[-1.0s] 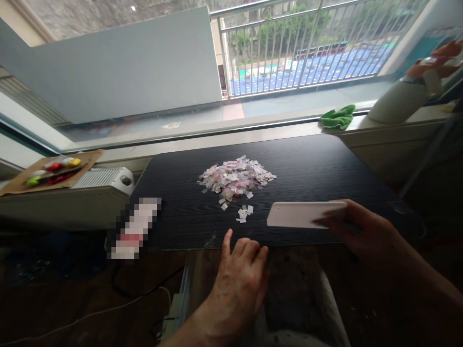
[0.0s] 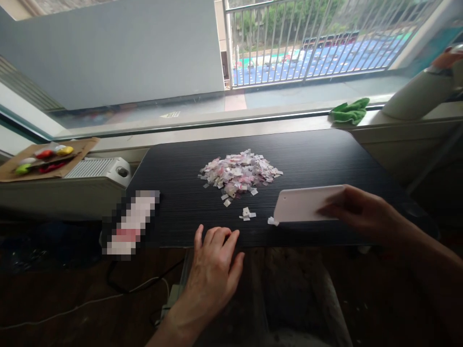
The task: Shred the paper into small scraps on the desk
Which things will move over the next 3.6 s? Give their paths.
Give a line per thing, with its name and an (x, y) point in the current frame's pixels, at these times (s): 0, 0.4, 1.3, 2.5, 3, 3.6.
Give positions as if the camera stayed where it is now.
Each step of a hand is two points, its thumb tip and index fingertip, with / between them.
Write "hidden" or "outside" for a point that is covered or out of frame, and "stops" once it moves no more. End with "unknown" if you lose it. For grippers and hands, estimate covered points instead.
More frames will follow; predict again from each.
white plastic scraper card: (310, 204) (298, 195) (303, 216) (318, 220) (301, 214) (296, 215)
right hand: (319, 205)/(325, 204) (309, 200)/(314, 195) (314, 218)/(318, 214) (327, 222)/(332, 217) (315, 218)/(324, 212) (308, 217)/(316, 211)

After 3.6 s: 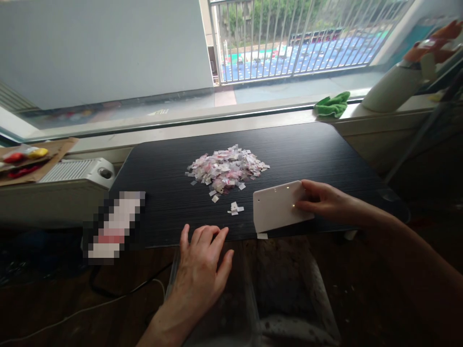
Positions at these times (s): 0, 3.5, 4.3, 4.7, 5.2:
white plastic scraper card: (282, 206) hidden (267, 200) (278, 204) (265, 203)
left hand: (226, 248)/(229, 231) (237, 233)/(242, 219) (231, 233)/(235, 221) (231, 237)/(238, 224) (229, 240)/(239, 226)

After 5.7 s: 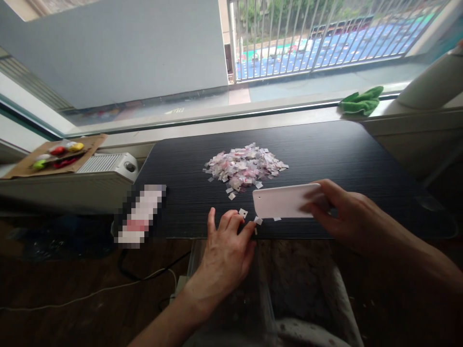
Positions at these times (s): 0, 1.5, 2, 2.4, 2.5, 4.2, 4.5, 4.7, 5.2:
white plastic scraper card: (289, 201) hidden (285, 204) (308, 200) (307, 197) hidden (292, 203) (288, 205) (279, 209)
left hand: (249, 240)/(257, 227) (246, 245)/(250, 228) (248, 246)/(253, 231) (244, 246)/(250, 233) (247, 247)/(252, 234) (241, 240)/(247, 227) (236, 241)/(240, 227) (235, 240)/(240, 227) (227, 240)/(232, 227)

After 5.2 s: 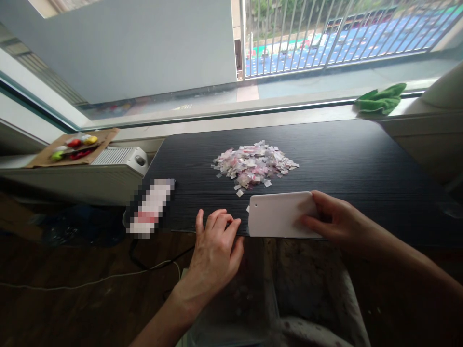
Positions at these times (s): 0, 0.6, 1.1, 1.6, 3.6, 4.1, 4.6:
white plastic scraper card: (290, 207) (279, 211) (297, 200) hidden hidden hidden (329, 196)
left hand: (236, 235)/(241, 223) (231, 236)/(237, 223) (231, 236)/(237, 224) (236, 236)/(241, 223) (266, 218)/(271, 204) (249, 222)/(256, 211) (246, 230)/(252, 218)

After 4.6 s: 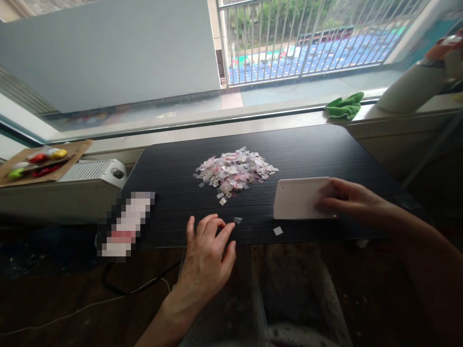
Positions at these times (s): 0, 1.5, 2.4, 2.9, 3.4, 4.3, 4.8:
white plastic scraper card: (305, 199) hidden (246, 196) (236, 187) (245, 198) (248, 193) (244, 195)
left hand: (229, 240)/(235, 227) (210, 243)/(216, 228) (204, 245)/(211, 231) (204, 245)/(210, 231) (205, 243)/(211, 229) (210, 232)/(216, 218) (195, 239)/(200, 225)

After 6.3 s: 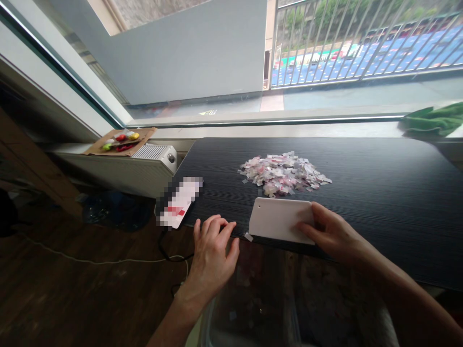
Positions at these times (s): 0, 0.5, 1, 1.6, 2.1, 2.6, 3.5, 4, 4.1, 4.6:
white plastic scraper card: (282, 221) (299, 200) (288, 197) (304, 227) (303, 238) (357, 208) (385, 230) (404, 244) (404, 256) (334, 251)
left hand: (231, 238)/(237, 225) (231, 239)/(236, 228) (231, 242)/(237, 231) (231, 242)/(237, 230) (237, 240)/(242, 228) (240, 239)/(246, 226) (246, 239)/(252, 227) (289, 273)/(303, 260) (295, 276)/(312, 263) (274, 264)/(285, 252)
right hand: (297, 224)/(308, 227) (311, 208)/(313, 206) (304, 202)/(301, 197) (317, 219)/(307, 221) (318, 227)/(308, 229) (377, 213)/(370, 212) unknown

